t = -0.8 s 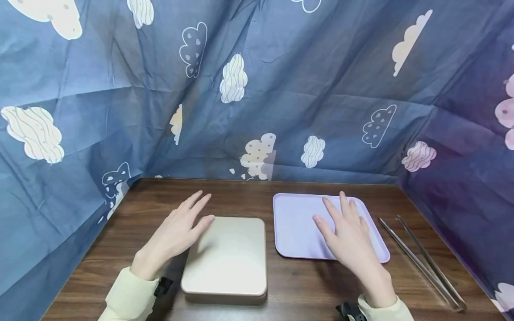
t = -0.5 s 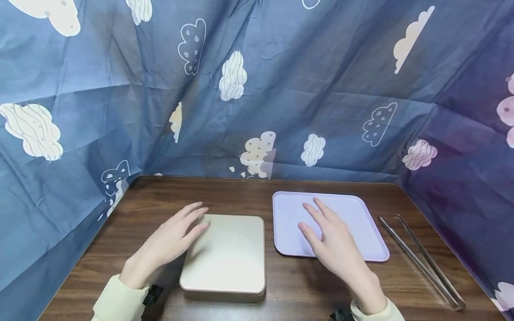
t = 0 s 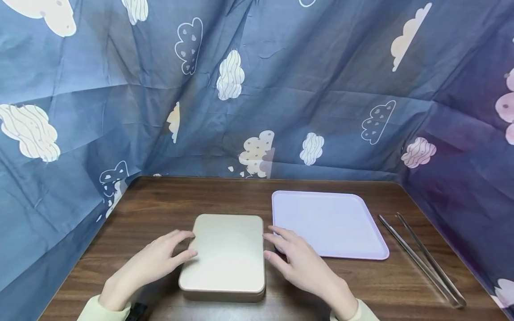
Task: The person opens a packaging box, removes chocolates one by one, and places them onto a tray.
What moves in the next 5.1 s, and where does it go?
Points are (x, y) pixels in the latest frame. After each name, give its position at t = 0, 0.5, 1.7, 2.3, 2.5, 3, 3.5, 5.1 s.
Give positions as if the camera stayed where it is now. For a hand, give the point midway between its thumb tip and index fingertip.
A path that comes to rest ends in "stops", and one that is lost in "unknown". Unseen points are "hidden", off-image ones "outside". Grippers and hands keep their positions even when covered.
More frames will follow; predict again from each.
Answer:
gold tin lid: (226, 251) (226, 252) (225, 253) (224, 250) (223, 250) (223, 249) (189, 231) (157, 197)
left hand: (206, 243) (198, 270) (192, 266) (193, 266) (193, 265) (193, 263) (201, 272) (181, 211)
right hand: (273, 244) (267, 262) (272, 264) (272, 265) (272, 264) (270, 264) (266, 263) (219, 204)

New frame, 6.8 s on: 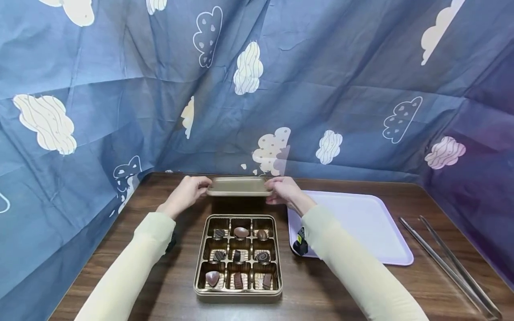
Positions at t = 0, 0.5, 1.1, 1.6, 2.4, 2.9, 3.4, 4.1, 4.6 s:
metal tongs: (452, 267) (452, 267) (452, 267) (452, 267) (447, 259) (448, 255) (449, 251) (413, 207) (343, 208)
left hand: (219, 187) (221, 198) (217, 209) (219, 223) (217, 228) (216, 235) stops
right hand: (274, 186) (277, 202) (306, 195) (397, 216) (459, 264) unknown

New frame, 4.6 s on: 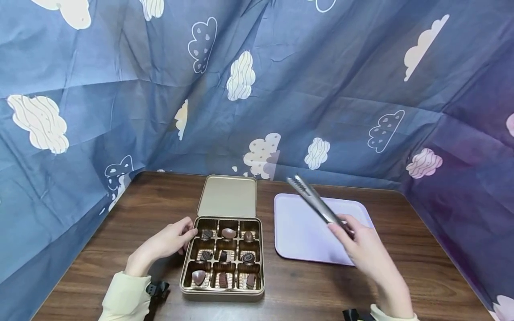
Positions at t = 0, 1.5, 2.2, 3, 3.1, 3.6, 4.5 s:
metal tongs: (327, 212) (238, 267) (227, 265) (221, 268) (221, 268) (204, 276) (278, 218)
heart-shaped chocolate: (198, 277) (198, 277) (198, 277) (201, 275) (202, 274) (199, 278) (242, 216)
right hand: (340, 222) (256, 267) (248, 262) (248, 268) (247, 268) (229, 273) (299, 225)

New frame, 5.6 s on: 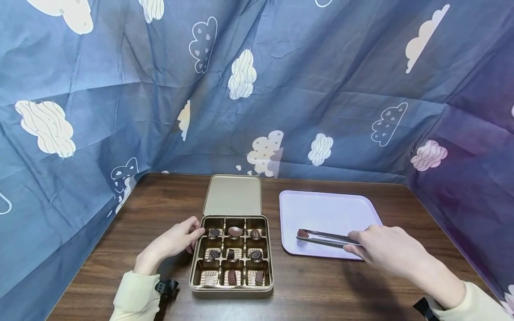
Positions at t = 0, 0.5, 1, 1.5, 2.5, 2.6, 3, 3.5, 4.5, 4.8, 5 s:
metal tongs: (341, 241) (336, 244) (333, 244) (328, 238) (275, 265) (272, 266) (265, 266) (256, 271) (251, 272) (263, 261) (274, 262)
oval ridged chocolate: (232, 278) (232, 278) (232, 278) (232, 278) (232, 278) (232, 278) (232, 278) (231, 279) (231, 279) (229, 268) (234, 267)
right hand: (360, 249) (353, 253) (349, 250) (343, 242) (295, 264) (294, 265) (286, 266) (277, 272) (280, 269) (287, 261) (300, 264)

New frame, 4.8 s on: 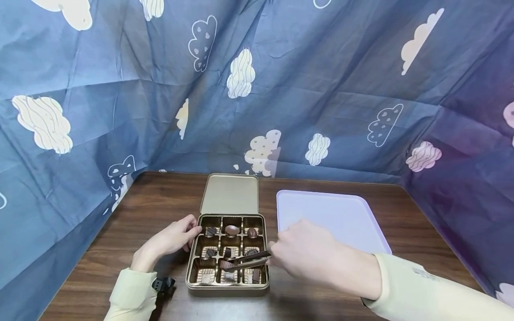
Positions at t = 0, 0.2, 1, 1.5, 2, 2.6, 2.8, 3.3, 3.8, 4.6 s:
metal tongs: (260, 259) (271, 260) (348, 245) (369, 247) (367, 251) (374, 246) (372, 243) (348, 244) (317, 259) (280, 266)
oval ridged chocolate: (226, 266) (231, 265) (302, 231) (327, 234) (326, 240) stops
right hand: (284, 258) (298, 262) (373, 255) (400, 258) (395, 261) (398, 254) (394, 249) (374, 254) (339, 261) (306, 261)

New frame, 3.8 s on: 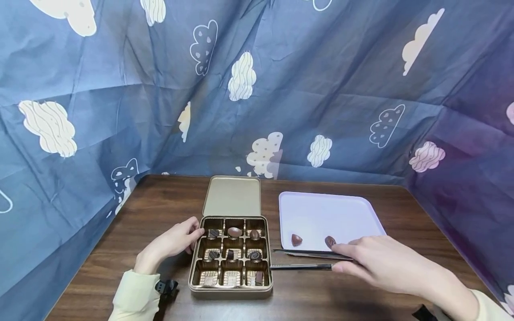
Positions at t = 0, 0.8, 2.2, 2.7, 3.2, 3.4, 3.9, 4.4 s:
metal tongs: (320, 260) (283, 267) (296, 251) (350, 245) (386, 248) (395, 252) (406, 251) (407, 255)
square chocolate: (259, 278) (259, 278) (255, 251) (304, 227) (344, 229) (351, 234) (363, 237) (364, 241)
right hand: (341, 262) (309, 263) (322, 255) (376, 256) (415, 260) (425, 264) (438, 264) (440, 265)

